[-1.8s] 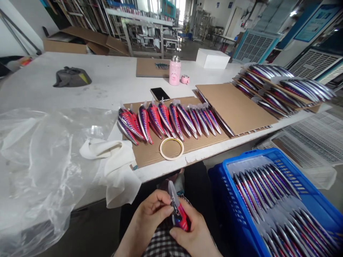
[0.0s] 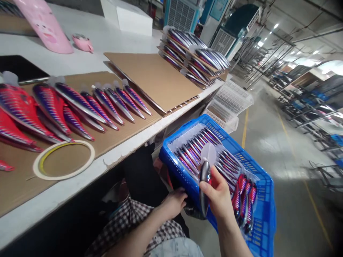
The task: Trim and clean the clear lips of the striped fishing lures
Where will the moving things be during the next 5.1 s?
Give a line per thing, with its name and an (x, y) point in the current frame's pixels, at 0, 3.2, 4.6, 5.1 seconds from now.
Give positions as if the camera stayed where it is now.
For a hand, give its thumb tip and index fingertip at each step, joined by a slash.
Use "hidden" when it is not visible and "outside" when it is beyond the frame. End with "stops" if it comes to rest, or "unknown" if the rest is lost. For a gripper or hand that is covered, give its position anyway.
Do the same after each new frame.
red and purple striped fishing lure: (204, 184) hidden (102, 248) (99, 256)

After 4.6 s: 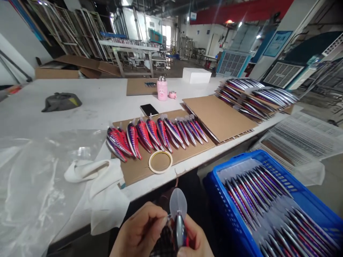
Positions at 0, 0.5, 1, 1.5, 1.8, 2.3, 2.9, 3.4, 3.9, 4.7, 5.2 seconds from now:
red and purple striped fishing lure: (180, 233) (179, 238) (175, 238) (175, 236) (173, 236) (172, 234) (172, 235) (172, 236) (172, 235) (172, 237) (173, 232)
left hand: (166, 221)/(167, 227) (160, 214)/(161, 221) (162, 223)/(162, 230) (164, 215)/(162, 224) (162, 212)/(160, 215) (160, 218)/(163, 214) (163, 217)/(162, 217) (162, 220)/(161, 219) (161, 221)/(161, 217) (160, 223)/(160, 223) (162, 221)/(165, 224)
right hand: outside/(168, 227) outside/(166, 216) outside/(165, 218) (164, 256)/(163, 217) outside/(160, 218) (168, 254)/(159, 220) (168, 254)/(163, 215) (169, 254)/(164, 215) (170, 251)/(164, 215) (170, 254)/(162, 218) (170, 252)/(163, 213)

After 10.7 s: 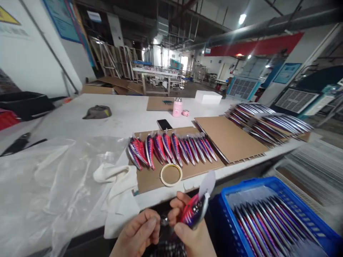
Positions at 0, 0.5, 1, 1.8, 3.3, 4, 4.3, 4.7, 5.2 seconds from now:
red and purple striped fishing lure: (192, 213) (189, 217) (180, 240) (174, 250) (175, 248) (174, 251) (174, 253) (175, 251) (176, 249)
right hand: (176, 225)/(180, 195) (176, 237)/(176, 207) outside/(177, 221) outside/(173, 224) outside/(175, 226) outside/(173, 228) outside/(172, 228) outside/(172, 228) outside/(172, 226)

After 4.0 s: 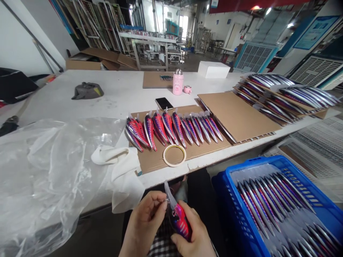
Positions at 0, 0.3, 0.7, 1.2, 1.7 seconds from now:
left hand: (166, 204)/(164, 200) (166, 203)/(165, 201) (166, 203)/(167, 204) (166, 203)/(162, 213) (166, 203)/(165, 211)

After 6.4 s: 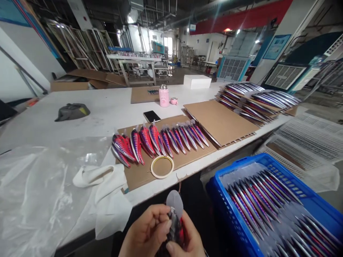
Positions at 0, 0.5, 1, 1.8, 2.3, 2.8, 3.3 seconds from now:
red and purple striped fishing lure: (175, 227) (175, 230) (171, 233) (173, 232) (171, 237) stops
left hand: (171, 219)/(169, 212) (168, 215)/(165, 219) (166, 221)/(163, 214) (164, 219)/(159, 219) (162, 222)/(161, 224) (162, 226)/(164, 224) (162, 219)/(164, 216)
right hand: (168, 248)/(173, 209) (167, 246)/(174, 211) outside/(166, 216) outside/(163, 217) outside/(167, 216) (168, 256)/(172, 217) (172, 254)/(172, 216)

